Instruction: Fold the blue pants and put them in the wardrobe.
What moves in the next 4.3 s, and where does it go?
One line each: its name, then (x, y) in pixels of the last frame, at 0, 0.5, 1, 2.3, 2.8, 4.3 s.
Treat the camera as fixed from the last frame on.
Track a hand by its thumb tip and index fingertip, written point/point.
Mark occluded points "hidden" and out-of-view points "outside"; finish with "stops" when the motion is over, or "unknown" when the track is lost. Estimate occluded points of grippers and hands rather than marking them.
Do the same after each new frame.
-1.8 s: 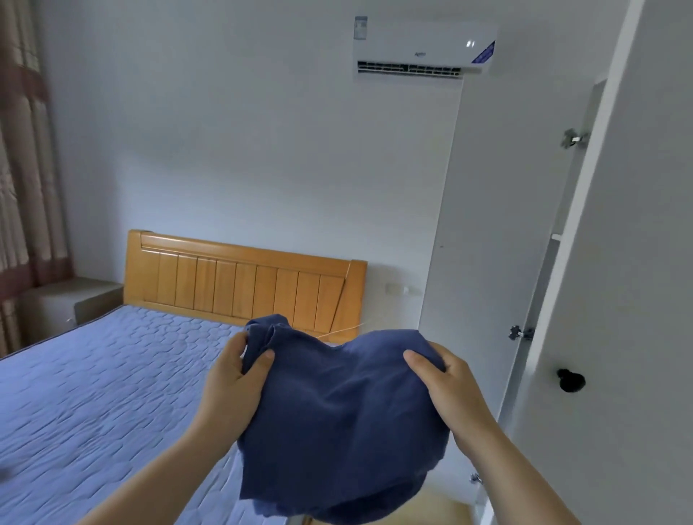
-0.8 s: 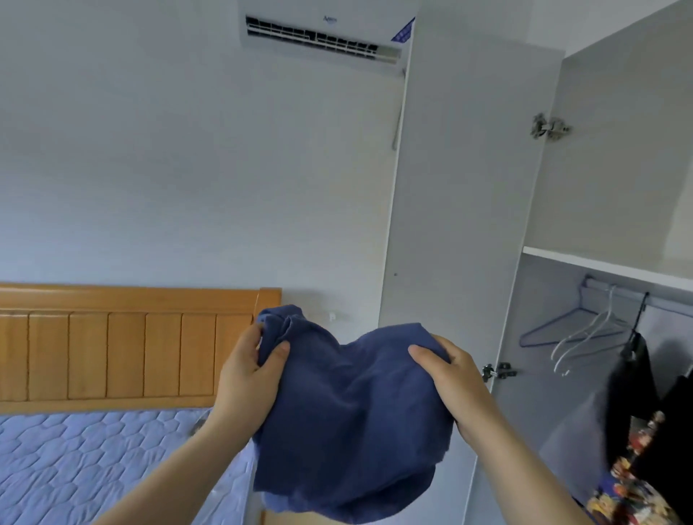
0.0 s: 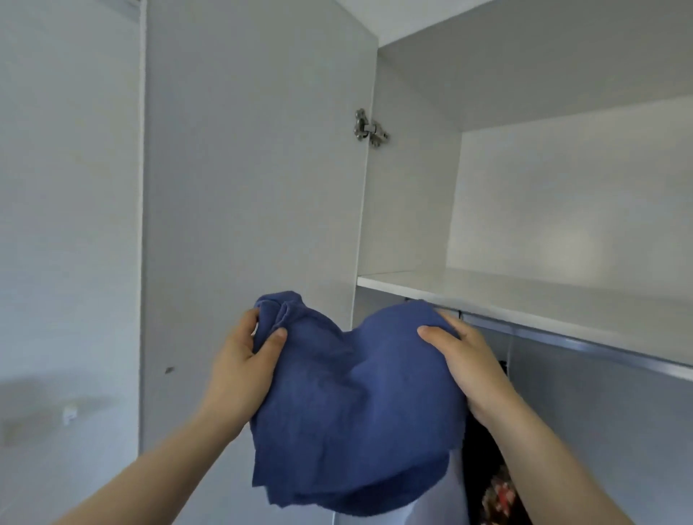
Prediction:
blue pants: (360, 411) (437, 285) (490, 263) (475, 278) (485, 273) (483, 266)
left hand: (279, 328)/(285, 323) (376, 235)/(380, 224) (425, 231)/(430, 216) (444, 265)/(432, 274) (447, 239)/(443, 232) (466, 272)/(456, 270)
right hand: (418, 326)/(412, 312) (492, 226)/(479, 214) (517, 217)/(505, 215) (488, 285)/(478, 281) (505, 276)/(512, 274) (510, 286)/(497, 272)

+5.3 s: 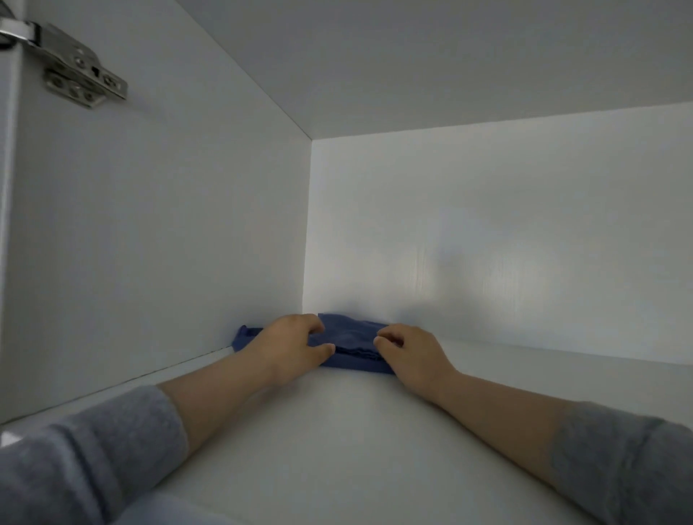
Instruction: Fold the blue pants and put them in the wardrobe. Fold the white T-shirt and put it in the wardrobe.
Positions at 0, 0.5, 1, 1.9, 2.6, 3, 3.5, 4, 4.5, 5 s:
blue pants: (341, 342) (178, 428) (178, 428) hidden hidden hidden hidden hidden hidden hidden
left hand: (331, 338)/(321, 337) (368, 379)/(360, 371) unknown
right hand: (377, 335)/(375, 341) (457, 375)/(445, 369) unknown

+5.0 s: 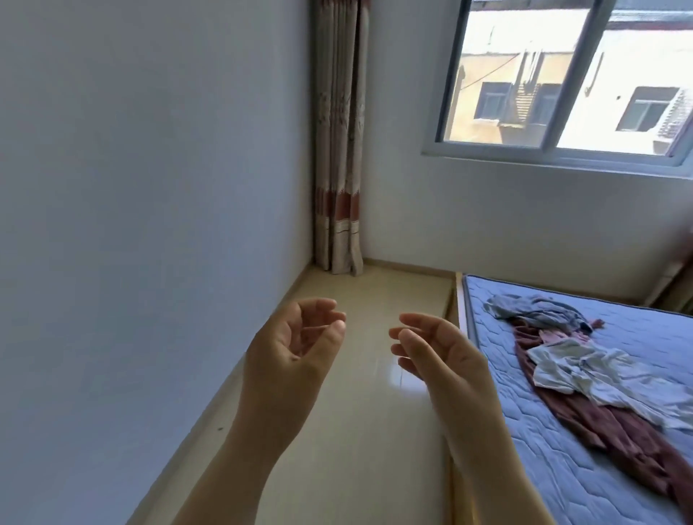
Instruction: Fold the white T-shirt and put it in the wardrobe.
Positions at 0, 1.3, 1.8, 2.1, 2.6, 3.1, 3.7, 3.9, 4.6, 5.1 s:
white T-shirt: (606, 377) (606, 377) (606, 377) (606, 377) (606, 377) (606, 377) (606, 377) (606, 377) (608, 369) (611, 334)
left hand: (339, 325)/(338, 309) (454, 218)/(457, 213) (496, 229)/(500, 224) (514, 234)/(518, 230) (532, 235)/(535, 233) (556, 255)/(559, 254) (574, 288)/(576, 290) (573, 295)/(575, 297) (569, 309)/(571, 310) (578, 305)/(580, 306)
right hand: (403, 336)/(400, 320) (481, 237)/(483, 235) (526, 245)/(526, 244) (550, 252)/(551, 251) (550, 265)/(550, 263) (575, 295)/(576, 294) (590, 331)/(590, 336) (592, 338)/(594, 346) (579, 350)/(574, 354) (613, 328)/(622, 326)

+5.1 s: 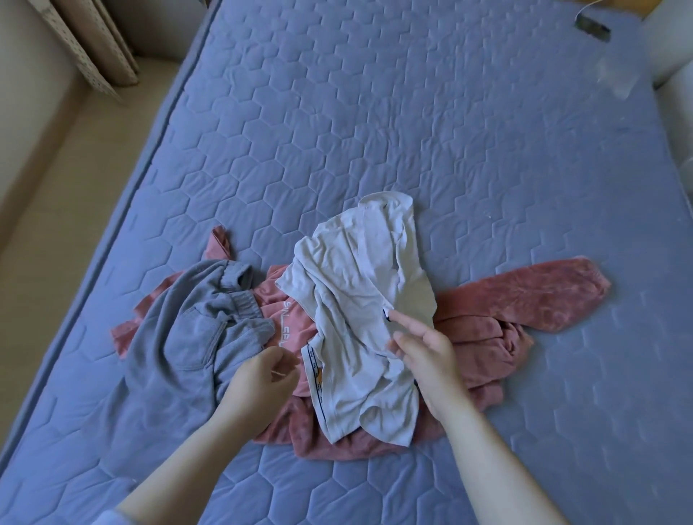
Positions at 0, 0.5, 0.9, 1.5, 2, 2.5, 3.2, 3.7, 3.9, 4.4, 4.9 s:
white T-shirt: (360, 312) (370, 346) (358, 359) (363, 302) (301, 374) (390, 259) (597, 394) (570, 24) (459, 216) (255, 301) hidden
left hand: (296, 369)/(299, 366) (320, 337)/(316, 329) (373, 314)/(336, 247) (334, 115)/(313, 176) unknown
right hand: (395, 336)/(385, 312) (577, 159)/(548, 94) unknown

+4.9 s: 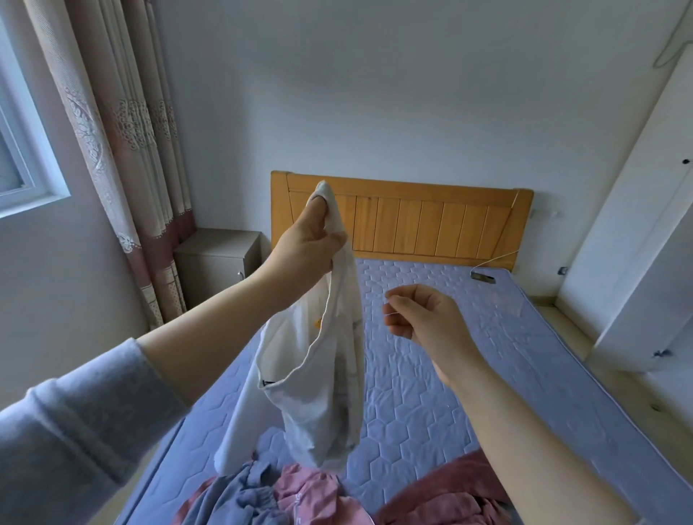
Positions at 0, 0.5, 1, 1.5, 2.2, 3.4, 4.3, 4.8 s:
white T-shirt: (312, 363) (326, 344) (324, 375) (327, 393) (372, 427) (354, 395) (390, 436) (407, 486)
left hand: (338, 234)/(341, 224) (338, 214)/(354, 190) (295, 239)/(278, 221) (275, 271)/(245, 258) (320, 339)/(319, 319) (301, 270)/(299, 275) (329, 294)/(306, 303) (287, 333)/(288, 347)
right hand: (393, 300)/(384, 298) (327, 374)/(331, 331) (425, 327)/(431, 337) (416, 297)/(422, 304) (392, 299)/(388, 301) (467, 300)/(466, 306) (543, 317)/(520, 297) (531, 351)/(521, 378)

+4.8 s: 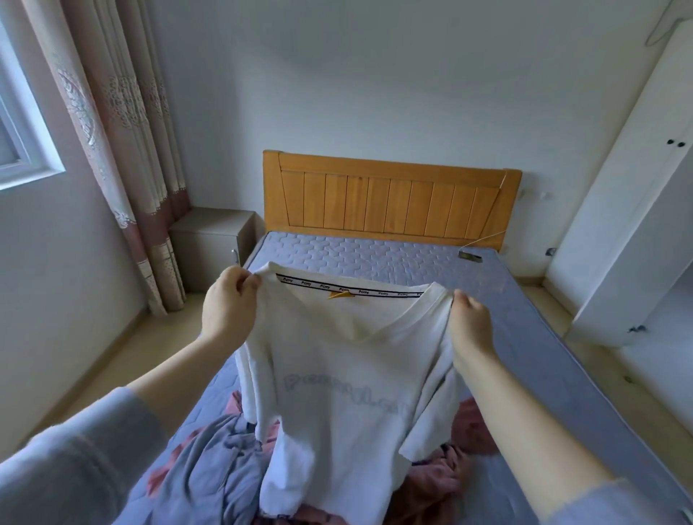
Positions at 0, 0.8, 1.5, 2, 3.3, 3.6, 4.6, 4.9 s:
white T-shirt: (346, 395) outside outside (306, 498) (277, 498) (271, 495) (255, 509) (250, 504)
left hand: (251, 275)/(252, 286) (132, 467)/(96, 500) (253, 424)/(247, 433) (272, 408)/(270, 408) (234, 470)/(227, 477) (208, 478)/(213, 462) (175, 491)/(163, 506) (159, 469)/(159, 476)
right hand: (460, 291)/(448, 312) (441, 477)/(477, 520) (381, 424)/(387, 429) (373, 422)/(373, 422) (261, 447)/(249, 439) (252, 428)/(254, 432) (224, 450)/(226, 444) (221, 451)/(224, 444)

